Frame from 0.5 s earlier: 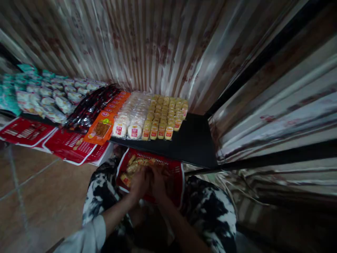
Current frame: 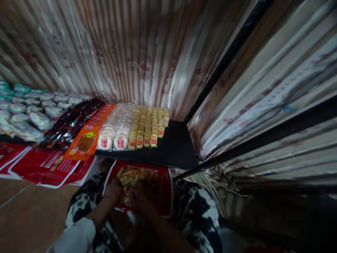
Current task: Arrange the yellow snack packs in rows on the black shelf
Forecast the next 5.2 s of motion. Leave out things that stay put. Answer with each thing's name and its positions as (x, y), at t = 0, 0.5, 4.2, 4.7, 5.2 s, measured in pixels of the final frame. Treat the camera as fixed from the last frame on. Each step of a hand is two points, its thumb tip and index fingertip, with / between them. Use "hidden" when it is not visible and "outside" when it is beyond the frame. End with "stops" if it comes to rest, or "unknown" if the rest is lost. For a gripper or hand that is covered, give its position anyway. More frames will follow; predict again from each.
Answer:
left hand: (116, 191)/(120, 191) (139, 178)/(139, 175) (126, 186)/(129, 183) (122, 188)/(127, 183) (137, 190)/(141, 178)
right hand: (131, 198)/(127, 199) (143, 180)/(141, 180) (135, 183)/(131, 180) unknown

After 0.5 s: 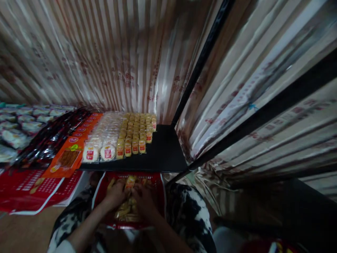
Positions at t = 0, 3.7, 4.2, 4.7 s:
left hand: (129, 187)/(129, 184) (116, 198)/(120, 194) (112, 201)/(117, 195) (126, 201)/(130, 187)
right hand: (133, 190)/(131, 189) (126, 194)/(121, 190) unknown

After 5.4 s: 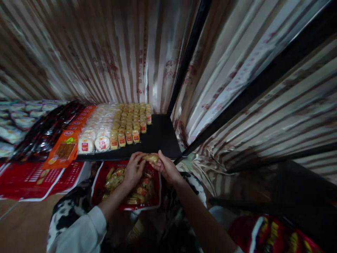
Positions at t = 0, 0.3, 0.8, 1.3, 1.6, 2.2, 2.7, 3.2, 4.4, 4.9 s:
yellow snack pack with red label: (151, 158) (153, 144) (156, 136) (157, 131) (153, 122) (152, 120) (150, 119) (150, 122) stops
left hand: (143, 160)/(146, 156) (152, 147)/(152, 147) (156, 139)/(153, 139) (154, 132)/(154, 124) (155, 135)/(155, 129) (154, 131)/(151, 126) (154, 129)/(152, 124) (155, 130)/(154, 126) (117, 188)/(123, 185) (140, 177)/(142, 169)
right hand: (158, 150)/(152, 156) (156, 146)/(156, 146) (158, 137)/(157, 138) (158, 135)/(157, 130) (154, 125)/(154, 123) stops

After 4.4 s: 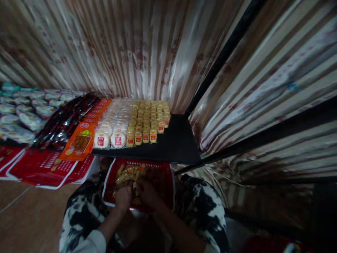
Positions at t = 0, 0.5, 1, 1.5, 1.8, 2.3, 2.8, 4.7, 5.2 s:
yellow snack pack with red label: hidden (163, 169) (177, 145) (175, 125) (170, 124) stops
left hand: (130, 187)/(135, 184) (156, 180)/(158, 171) (175, 152)/(172, 148) (172, 137)/(170, 132) (170, 135)/(169, 129) (168, 133)/(166, 128) (168, 134)/(167, 130) (151, 175)/(154, 171) (150, 169)/(149, 167)

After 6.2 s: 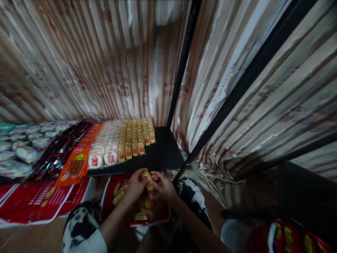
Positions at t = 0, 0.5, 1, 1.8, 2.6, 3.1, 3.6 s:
yellow snack pack with red label: (148, 180) (154, 155) (149, 143) stops
left hand: (146, 178)/(148, 170) (152, 156)/(151, 149) (153, 153)/(151, 147) (153, 152)/(151, 147) (140, 182)/(145, 181) (143, 200)/(146, 199) (141, 184)/(143, 185)
right hand: (152, 182)/(149, 174) (157, 158)/(156, 154) (151, 145)/(151, 142) (151, 146)/(150, 144) (147, 169)/(145, 169) unknown

